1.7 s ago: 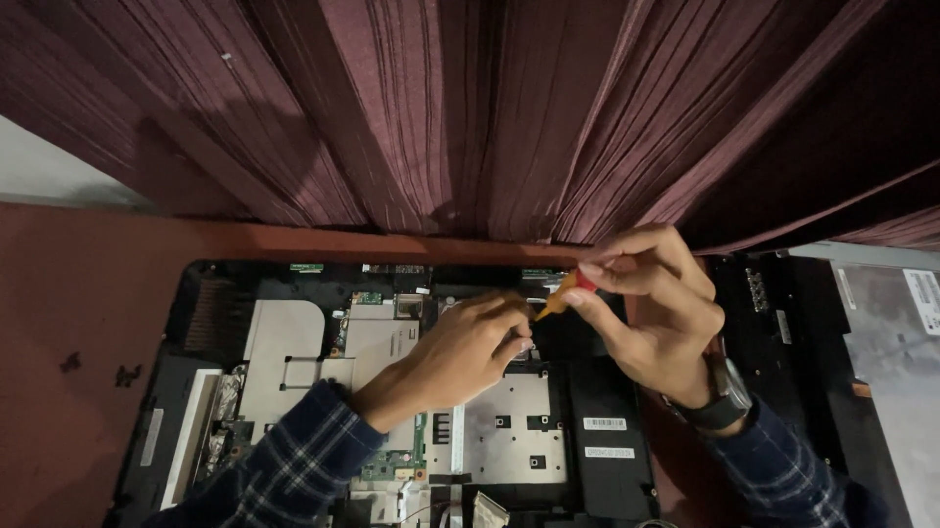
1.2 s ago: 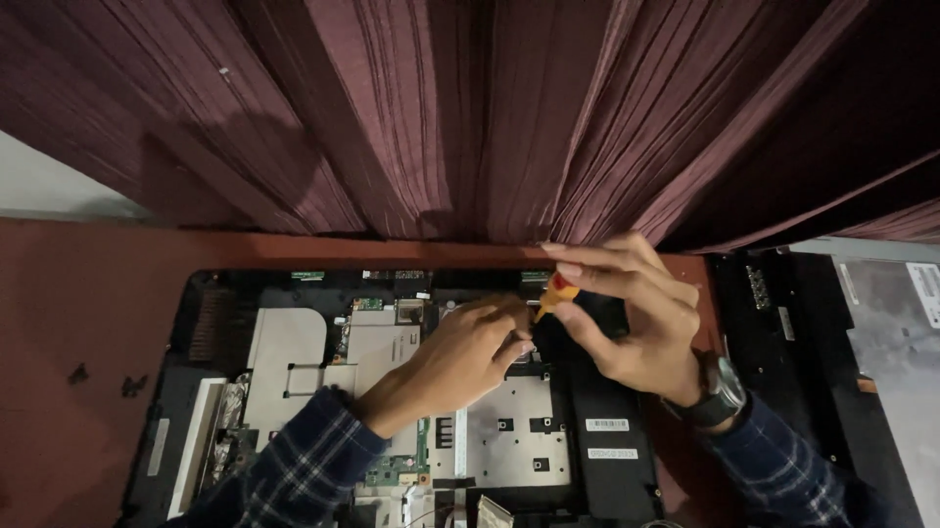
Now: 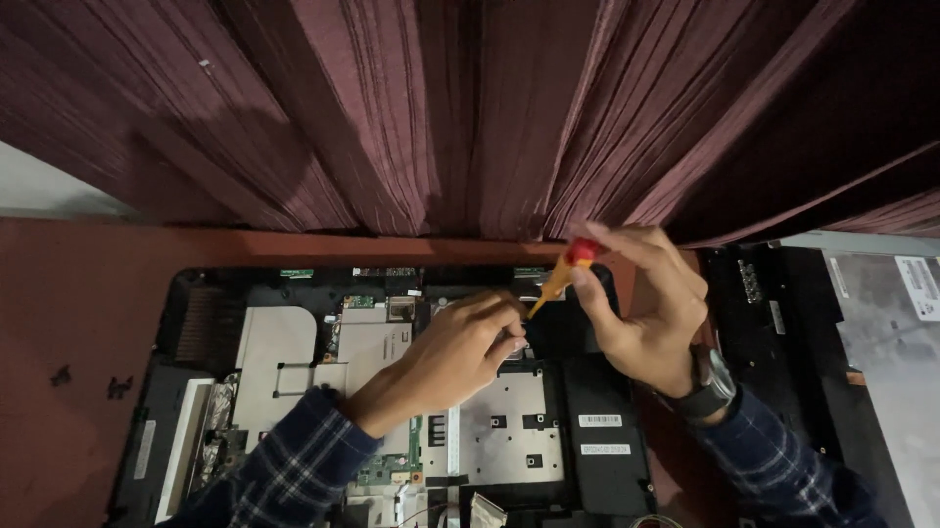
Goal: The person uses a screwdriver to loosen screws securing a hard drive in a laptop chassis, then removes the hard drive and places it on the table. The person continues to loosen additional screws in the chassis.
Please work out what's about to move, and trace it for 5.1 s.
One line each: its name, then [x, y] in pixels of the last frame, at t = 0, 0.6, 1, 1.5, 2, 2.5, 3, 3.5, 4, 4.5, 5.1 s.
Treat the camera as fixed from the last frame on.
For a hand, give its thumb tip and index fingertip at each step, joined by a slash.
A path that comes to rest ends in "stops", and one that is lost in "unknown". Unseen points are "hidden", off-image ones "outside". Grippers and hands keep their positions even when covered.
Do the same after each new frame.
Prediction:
yellow screwdriver with red cap: [566, 273] [563, 282] [559, 298] [562, 283] [559, 290] [554, 289] [557, 288] [561, 288] [561, 290] [570, 286] [563, 276]
right hand: [567, 264]/[593, 227] [547, 276]/[569, 240] [537, 305]/[559, 271] [557, 278]/[582, 239] [550, 285]/[570, 258] [554, 288]/[550, 265] [568, 272]/[559, 250] [561, 283]/[573, 253] [535, 297]/[563, 256] [556, 286]/[592, 261] [550, 281]/[578, 236]

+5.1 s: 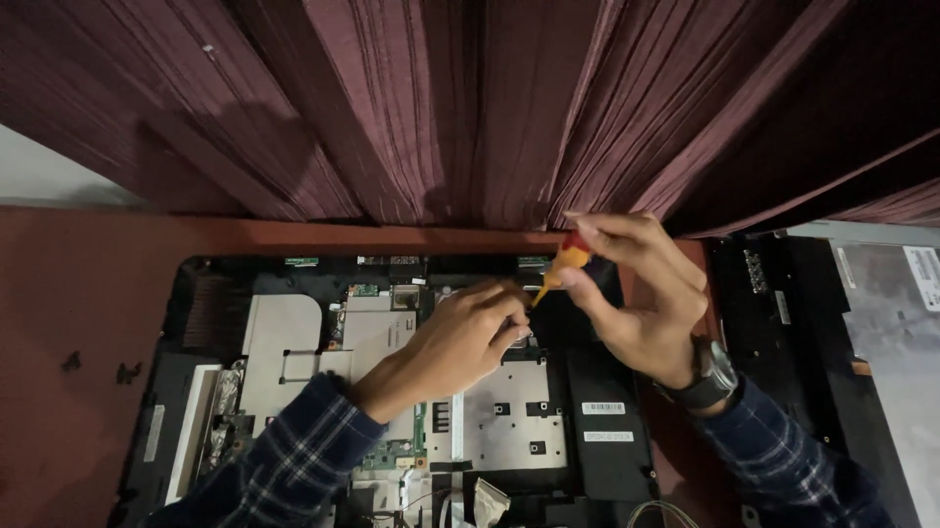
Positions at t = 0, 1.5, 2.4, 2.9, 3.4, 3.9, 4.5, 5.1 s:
right hand: [553, 267]/[581, 222] [546, 267]/[579, 251] [553, 264]/[569, 228] [556, 263]/[581, 233] [568, 257]/[595, 221] [557, 270]/[582, 239] [551, 265]/[580, 234] [579, 260]/[573, 225]

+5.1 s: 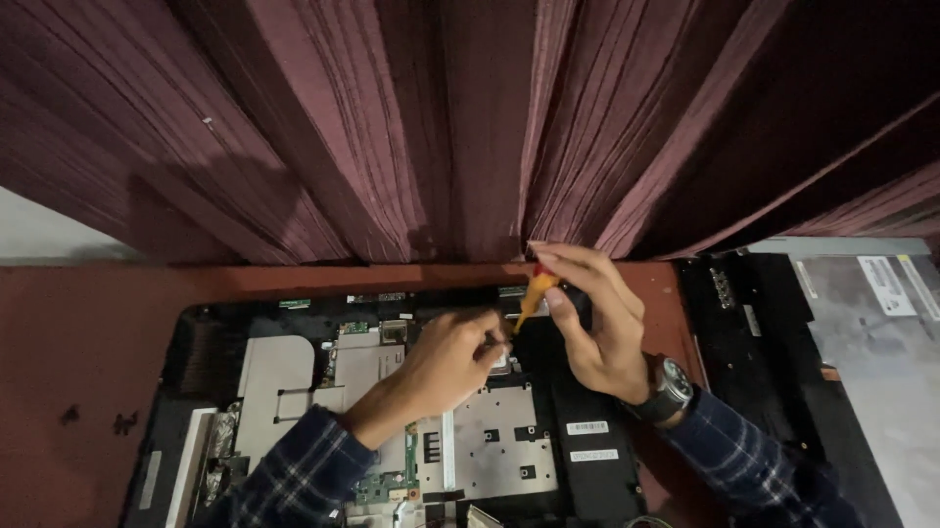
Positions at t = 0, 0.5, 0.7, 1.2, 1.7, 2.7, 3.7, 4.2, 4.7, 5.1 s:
yellow screwdriver with red cap: [536, 290] [546, 293] [545, 283] [547, 285] [545, 274] [596, 255] [549, 326] [541, 322] stops
hard drive with white label: [499, 358] [499, 358] [499, 358] [499, 358] [499, 358] [499, 358] [463, 347] stops
left hand: [505, 353]/[504, 351] [506, 339]/[504, 340] [507, 343]/[504, 338] [511, 341]/[508, 340] [505, 341]/[501, 347] [511, 332]/[501, 337] [369, 378]/[352, 383] stops
right hand: [547, 284]/[539, 254] [532, 291]/[555, 261] [541, 284]/[563, 245] [533, 287]/[560, 254] [549, 282]/[549, 245] [596, 260]/[631, 226] [513, 351]/[512, 333] [504, 353]/[512, 326] [512, 347]/[520, 319] [511, 351]/[523, 321]

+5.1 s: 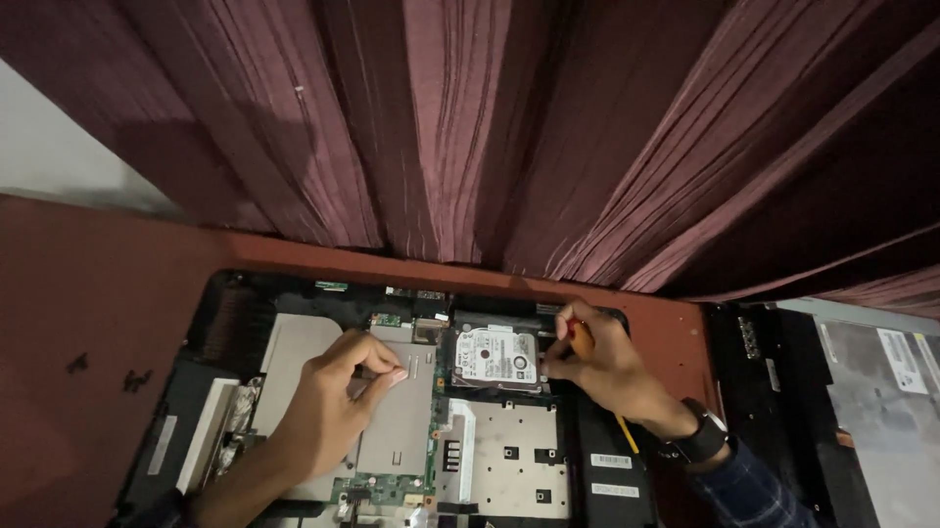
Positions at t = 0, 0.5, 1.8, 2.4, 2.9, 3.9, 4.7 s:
yellow screwdriver with red cap: [582, 343] [588, 343] [595, 356] [617, 370] [638, 321] [529, 345] hidden
hard drive with white label: [496, 356] [500, 356] [568, 327] [563, 294] [564, 319] [448, 389] outside
left hand: [402, 376]/[385, 381] [399, 375]/[384, 381] [400, 378]/[382, 382] [403, 380]/[386, 384] [404, 376]/[385, 381] [378, 404]/[344, 408] outside
right hand: [543, 369]/[562, 341] [549, 367]/[566, 339] [587, 329]/[570, 332] [593, 313]/[595, 340] [589, 347]/[598, 305] [489, 395]/[484, 361] outside

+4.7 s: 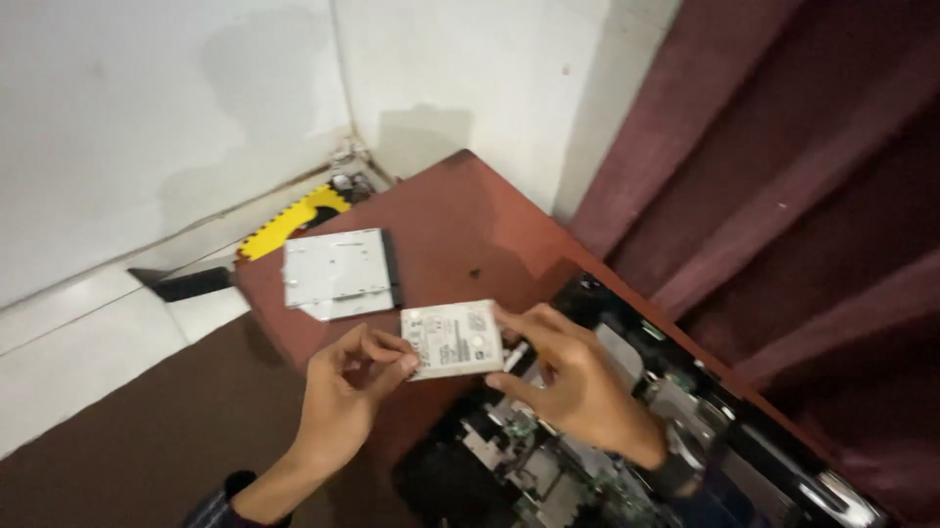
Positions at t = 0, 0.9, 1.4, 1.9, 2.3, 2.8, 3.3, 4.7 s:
yellow screwdriver with red cap: hidden [436, 319] [415, 270] [413, 287] [410, 301] [426, 296] [427, 294] outside
hard drive with white label: [452, 340] [370, 349] [368, 351] [368, 351] [373, 353] [379, 329] [387, 326] [324, 321]
silver optical drive with black bezel: [341, 273] [341, 273] [338, 272] [317, 277] stops
left hand: [413, 355]/[395, 375] [347, 381]/[328, 386] [303, 322]/[286, 330] [295, 351]/[277, 365] [291, 359]/[269, 374] [330, 340]/[319, 348] [364, 331]/[361, 328] [501, 359]/[505, 336]
right hand: [495, 379]/[494, 295] [412, 357]/[404, 329] [390, 303]/[393, 273] [383, 284]/[375, 252] [385, 382]/[380, 326] [404, 333]/[390, 305] [408, 333]/[391, 304] outside

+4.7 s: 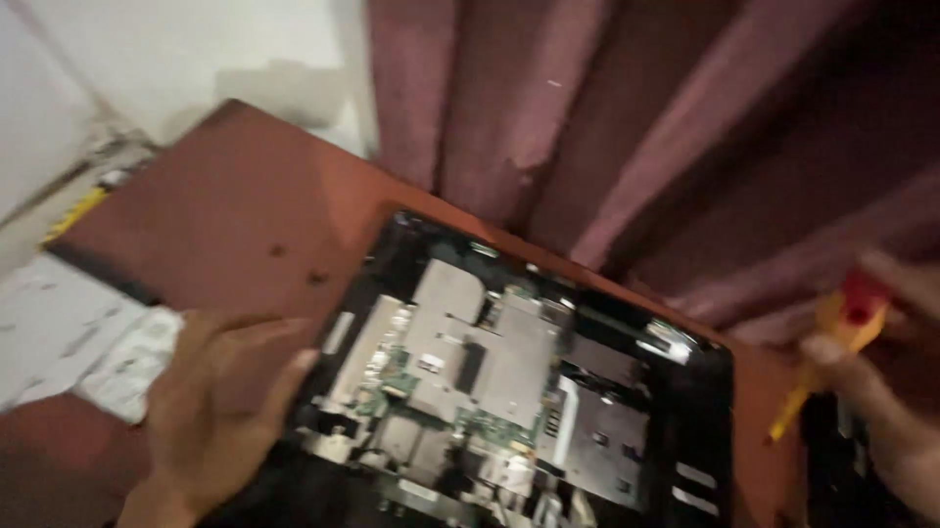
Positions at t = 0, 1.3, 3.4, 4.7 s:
yellow screwdriver with red cap: [840, 330] outside hidden [750, 396]
left hand: [305, 352]/[297, 327] [361, 319]/[369, 280] [339, 315]/[355, 282] outside/[534, 487]
right hand: [816, 344]/[864, 264] outside outside/[932, 523] [723, 418]/[784, 342]

